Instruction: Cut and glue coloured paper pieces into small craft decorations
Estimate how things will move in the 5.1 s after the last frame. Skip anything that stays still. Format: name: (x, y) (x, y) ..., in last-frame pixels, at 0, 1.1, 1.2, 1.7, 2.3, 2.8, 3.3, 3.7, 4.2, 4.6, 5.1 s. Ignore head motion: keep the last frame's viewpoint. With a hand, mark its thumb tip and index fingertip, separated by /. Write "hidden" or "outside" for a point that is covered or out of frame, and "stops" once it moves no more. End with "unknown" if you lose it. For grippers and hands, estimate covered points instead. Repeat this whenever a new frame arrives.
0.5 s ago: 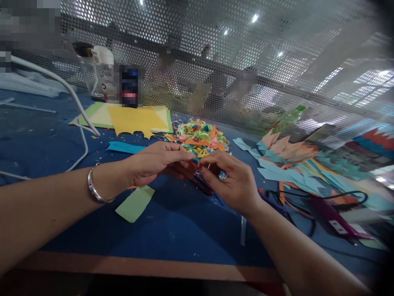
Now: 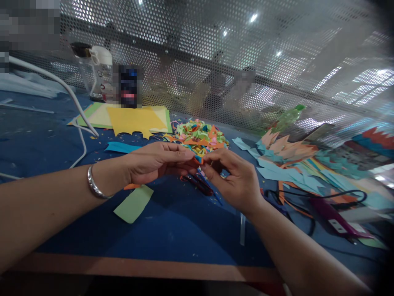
small orange and blue paper decoration: (199, 160) (196, 164) (195, 167) (191, 167) (194, 165) (196, 163) (196, 160) (198, 160) (195, 162) stops
left hand: (198, 155)/(195, 160) (196, 167)/(191, 163) (194, 171)/(191, 167) (190, 169)/(185, 168) (190, 170)/(193, 166) (191, 167)/(193, 161) (194, 169)/(195, 157) (195, 167)/(193, 152) (195, 160)/(188, 152) (195, 159)/(188, 155) (192, 156)/(188, 155)
right hand: (205, 165)/(203, 167) (203, 167)/(202, 168) (201, 168)/(200, 171) (193, 170)/(193, 169) (198, 170)/(195, 170) (198, 169)/(195, 167) stops

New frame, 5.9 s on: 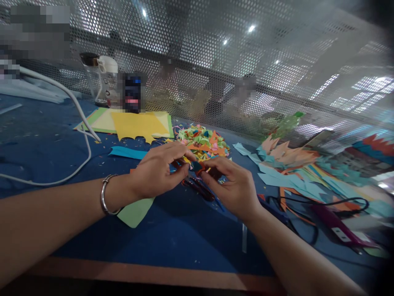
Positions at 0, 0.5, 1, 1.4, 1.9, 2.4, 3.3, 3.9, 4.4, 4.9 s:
small orange and blue paper decoration: (197, 167) (197, 169) (197, 173) (197, 171) (196, 171) (196, 172) (194, 175) stops
left hand: (186, 165)/(194, 163) (189, 169)/(191, 167) (189, 175)/(193, 174) (190, 171)/(192, 172) (193, 171)/(193, 174) (193, 177)/(195, 173) (191, 181)/(192, 175) (193, 176)/(191, 179) (187, 178)/(189, 176) (186, 177)/(184, 174)
right hand: (203, 173)/(200, 170) (201, 174)/(199, 172) (200, 176)/(197, 173) (200, 175)/(197, 173) (201, 175)/(199, 173) (201, 174)/(199, 173) (197, 178)/(193, 177) (198, 178)/(194, 177) (197, 177)/(194, 175) (196, 178)/(191, 175)

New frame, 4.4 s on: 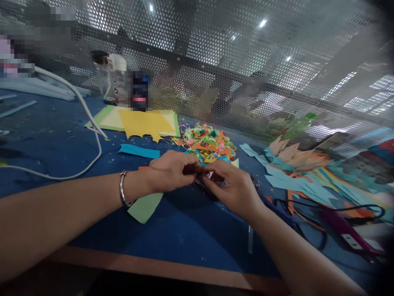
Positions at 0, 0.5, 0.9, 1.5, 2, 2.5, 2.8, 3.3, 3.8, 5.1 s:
small orange and blue paper decoration: (201, 172) (200, 174) (200, 173) (201, 175) (202, 175) (200, 175) (200, 174) (201, 171) (201, 170) (198, 160)
orange paper strip: (143, 169) (143, 169) (143, 169) (143, 169) (143, 169) (117, 158) (105, 155) stops
light green paper rectangle: (145, 206) (145, 206) (145, 206) (145, 206) (145, 206) (128, 215) (125, 213) stops
left hand: (194, 178)/(196, 176) (194, 176)/(191, 173) (196, 177)/(194, 171) (194, 177)/(191, 176) (196, 177)/(193, 177) (194, 177)/(192, 177) (196, 175)/(193, 176) (196, 172)/(195, 173) (194, 173)/(193, 174) (196, 163)/(192, 161)
right hand: (205, 177)/(201, 174) (203, 177)/(198, 174) (205, 177)/(199, 175) (206, 177)/(200, 176) (206, 176)/(202, 177) (205, 176)/(200, 177) (204, 175)/(199, 175) (208, 173)/(202, 173) (206, 172)/(200, 174) (271, 207)/(267, 197)

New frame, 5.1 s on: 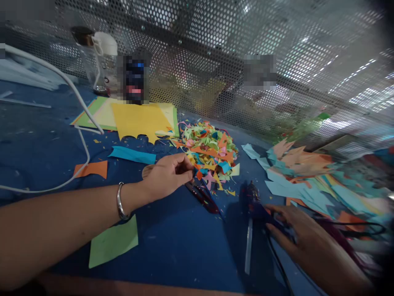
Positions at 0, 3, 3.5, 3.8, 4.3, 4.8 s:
small orange and blue paper decoration: (196, 172) (204, 191) (205, 187) (197, 164) (188, 148) (186, 145)
dark blue glue gun: (270, 218) hidden (275, 228) (278, 206) (267, 209) (253, 186)
left hand: (194, 175)/(190, 173) (203, 193)/(198, 189) (202, 191)/(200, 187) (197, 169)/(192, 165) (189, 152)/(182, 150) (187, 149)/(181, 149)

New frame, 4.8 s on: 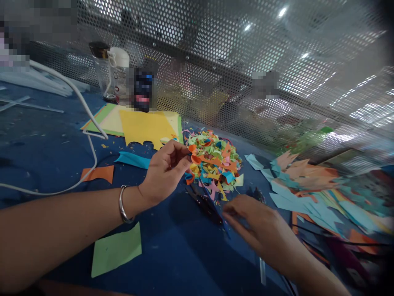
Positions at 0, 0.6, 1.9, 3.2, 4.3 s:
small orange and blue paper decoration: (193, 154) (202, 154) (181, 150) (180, 148) (209, 214)
dark thread snips: (208, 208) (200, 216) (202, 220) (202, 220) hidden
left hand: (194, 158)/(188, 157) (200, 158)/(195, 155) (180, 153)/(176, 151) (178, 152)/(175, 149) (195, 211)/(201, 214)
right hand: (226, 212)/(224, 216) (213, 232)/(211, 235) (197, 172)/(196, 172) (198, 168)/(197, 171) (210, 237)/(205, 240)

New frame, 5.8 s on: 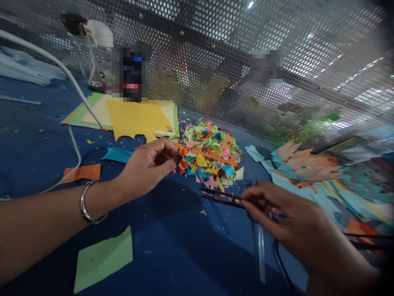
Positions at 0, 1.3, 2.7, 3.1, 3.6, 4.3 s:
small orange and blue paper decoration: (183, 160) (181, 155) (182, 158) (180, 152) (178, 148) (187, 202)
dark thread snips: (225, 198) (219, 152) (200, 161) (210, 144) (212, 151) (226, 176)
left hand: (179, 161)/(177, 158) (177, 158)/(174, 155) (178, 159)/(176, 158) (177, 156)/(174, 154) (174, 151)/(171, 149) (176, 198)/(181, 201)
right hand: (247, 202)/(245, 203) (228, 147)/(226, 147) (209, 153)/(206, 153) (220, 139)/(219, 140) (220, 146)/(219, 145) (237, 170)/(235, 171)

